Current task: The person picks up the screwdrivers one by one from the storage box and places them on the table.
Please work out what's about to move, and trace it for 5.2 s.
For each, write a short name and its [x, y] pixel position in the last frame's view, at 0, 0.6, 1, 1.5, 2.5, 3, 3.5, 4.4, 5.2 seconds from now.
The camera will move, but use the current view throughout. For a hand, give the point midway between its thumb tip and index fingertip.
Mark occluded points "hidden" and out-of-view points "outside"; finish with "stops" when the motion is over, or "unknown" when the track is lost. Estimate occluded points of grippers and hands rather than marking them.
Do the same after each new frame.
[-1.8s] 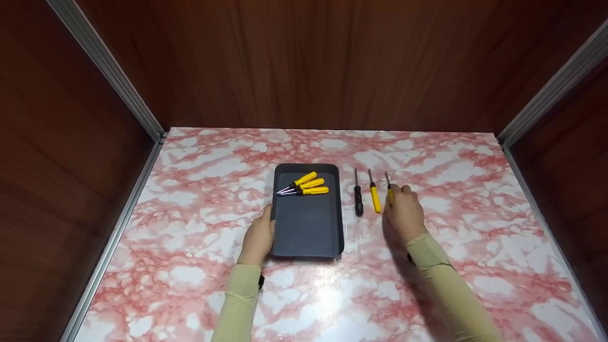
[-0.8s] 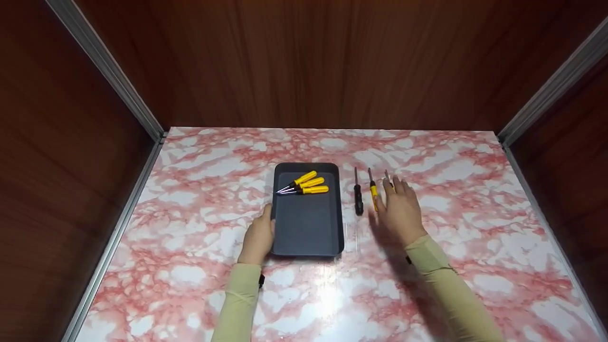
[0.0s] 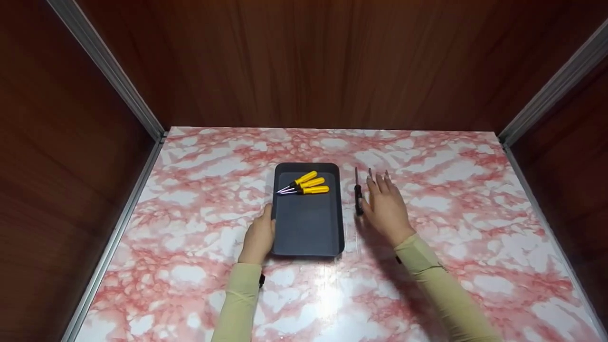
right hand: [369, 185] [355, 187] [347, 188] [339, 189] [325, 190] [321, 188] [319, 190] [313, 201] [310, 203]

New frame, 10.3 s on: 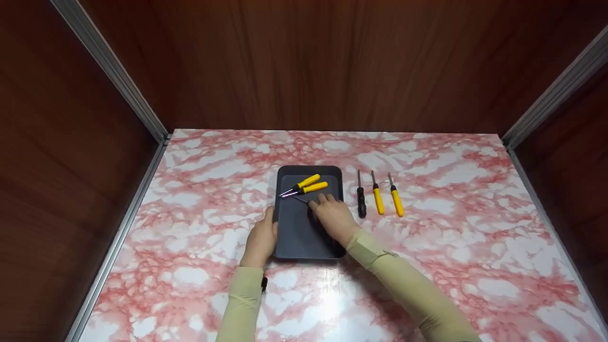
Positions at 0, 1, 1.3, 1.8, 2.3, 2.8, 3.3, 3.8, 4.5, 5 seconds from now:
yellow-handled screwdriver: [313, 204] [318, 202] [321, 201] [329, 200] [337, 201] [348, 204] [356, 207] [364, 209] [374, 214] [378, 215]
right hand: [323, 204] [327, 201] [330, 200] [337, 199] [345, 200] [357, 206] [362, 208] [369, 211] [379, 214] [383, 215]

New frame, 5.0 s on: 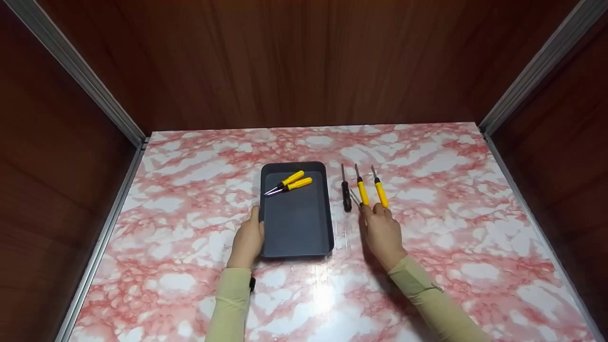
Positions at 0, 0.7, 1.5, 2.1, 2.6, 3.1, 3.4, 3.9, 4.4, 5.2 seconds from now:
right hand: [367, 208] [368, 209] [370, 213] [366, 215] [369, 222] [365, 223] [361, 222] [360, 222] [356, 223] [354, 216]

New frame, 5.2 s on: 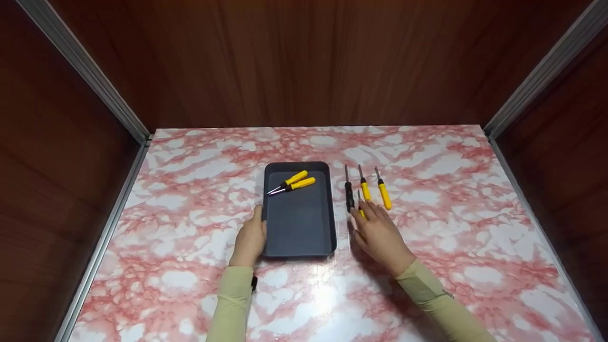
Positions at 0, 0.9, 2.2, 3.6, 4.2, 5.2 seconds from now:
right hand: [357, 217] [337, 200] [312, 187] [300, 185] [300, 189] [298, 201]

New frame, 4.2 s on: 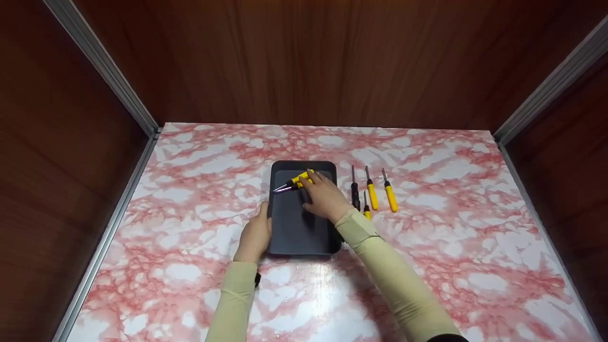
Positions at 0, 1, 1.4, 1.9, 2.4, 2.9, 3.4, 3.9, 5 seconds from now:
yellow-handled screwdriver: [300, 185] [300, 184] [301, 187] [302, 190] [303, 193] [304, 194] [304, 196] stops
right hand: [306, 188] [304, 200] [303, 199] [302, 201] [304, 200] [304, 196] stops

